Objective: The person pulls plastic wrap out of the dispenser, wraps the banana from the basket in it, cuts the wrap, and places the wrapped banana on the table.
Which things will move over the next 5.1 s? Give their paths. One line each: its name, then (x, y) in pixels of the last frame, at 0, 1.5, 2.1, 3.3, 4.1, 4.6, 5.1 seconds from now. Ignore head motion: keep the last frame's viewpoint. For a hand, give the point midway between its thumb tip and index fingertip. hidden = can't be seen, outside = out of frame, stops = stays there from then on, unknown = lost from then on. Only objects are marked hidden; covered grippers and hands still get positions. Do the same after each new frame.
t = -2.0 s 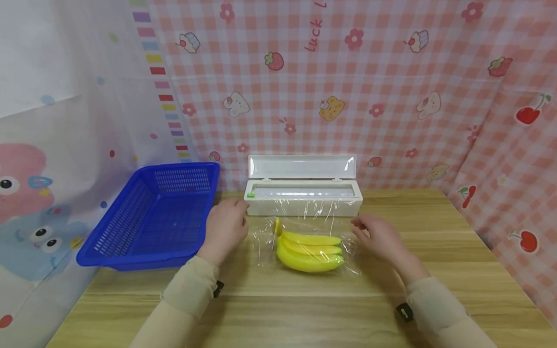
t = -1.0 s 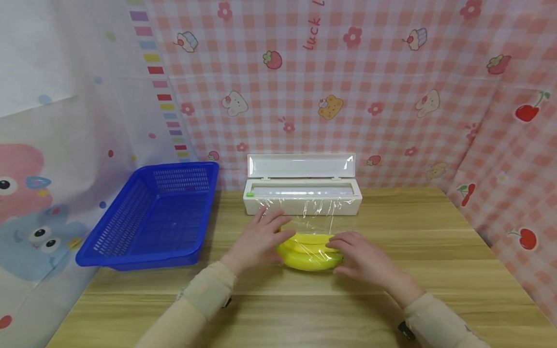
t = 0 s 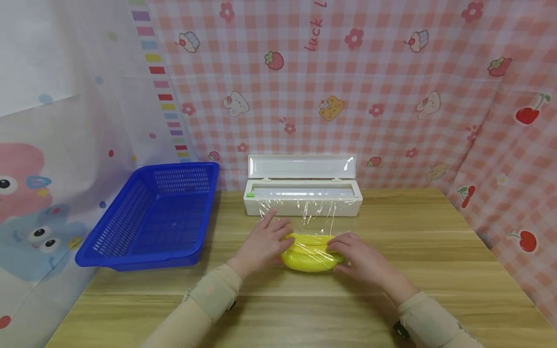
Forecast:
yellow banana bunch: (311, 253) (310, 250) (309, 243) (308, 227) (309, 223) stops
clear plastic wrap sheet: (308, 225) (308, 223) (308, 219) (306, 212) stops
left hand: (285, 249) (287, 244) (287, 235) (287, 219) (292, 215) stops
right hand: (327, 255) (327, 251) (326, 239) (326, 211) (330, 201) stops

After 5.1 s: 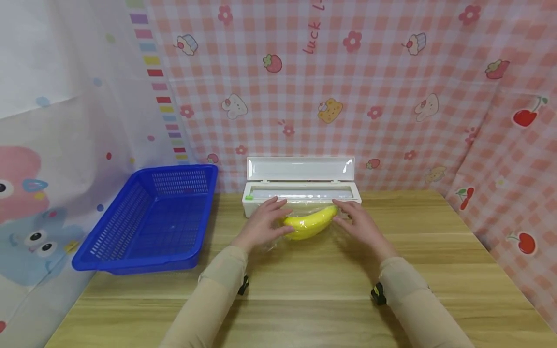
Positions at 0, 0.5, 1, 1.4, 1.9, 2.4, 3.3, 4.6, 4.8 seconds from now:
clear plastic wrap sheet: (303, 214) (303, 214) (302, 215) (301, 214) (301, 214) (302, 213) (299, 214) (280, 212) (280, 212)
left hand: (291, 218) (293, 220) (294, 221) (295, 219) (296, 218) (295, 219) (284, 206) (257, 196) (255, 196)
right hand: (329, 207) (326, 210) (326, 212) (326, 210) (328, 207) (328, 205) (324, 202) (301, 206) (297, 206)

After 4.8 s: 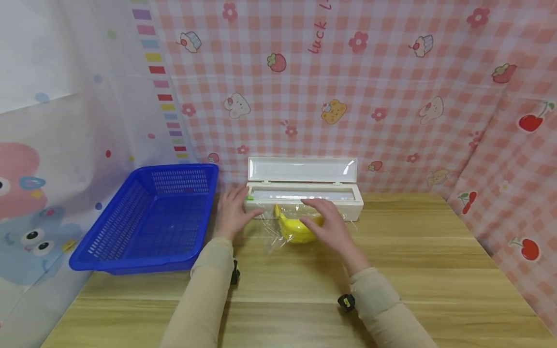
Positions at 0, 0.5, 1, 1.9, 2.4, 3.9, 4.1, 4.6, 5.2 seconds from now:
right hand: (299, 208) (283, 200) (275, 192) (269, 182) (267, 184) (250, 196) stops

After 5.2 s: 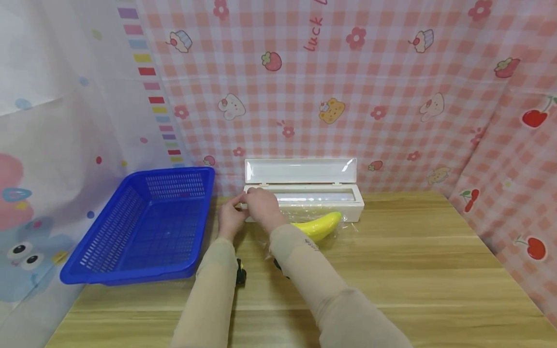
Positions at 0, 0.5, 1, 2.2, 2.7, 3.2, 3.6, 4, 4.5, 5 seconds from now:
right hand: (247, 202) (248, 202) (250, 203) (251, 203) (251, 203) (252, 203) (253, 203) (253, 204) (253, 205) (259, 202)

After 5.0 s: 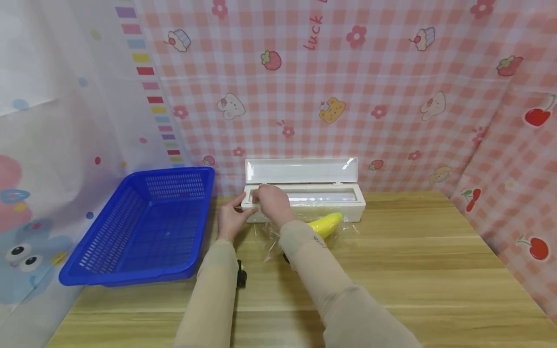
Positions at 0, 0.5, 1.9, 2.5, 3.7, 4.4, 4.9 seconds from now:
right hand: (259, 202) (269, 202) (291, 201) (296, 201) (301, 201) (303, 201) (306, 201)

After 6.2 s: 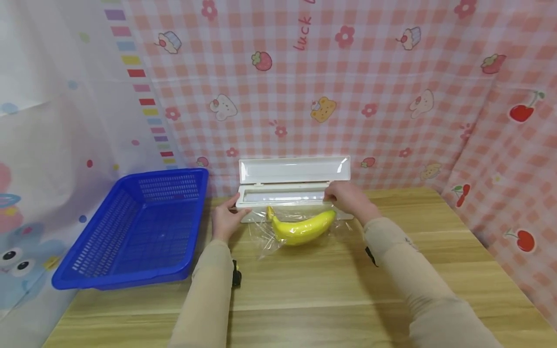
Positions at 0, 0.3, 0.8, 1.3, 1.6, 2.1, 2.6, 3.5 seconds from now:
right hand: (327, 199) (334, 199) (339, 199) (341, 199) (341, 199) (345, 199) (348, 199) (337, 200)

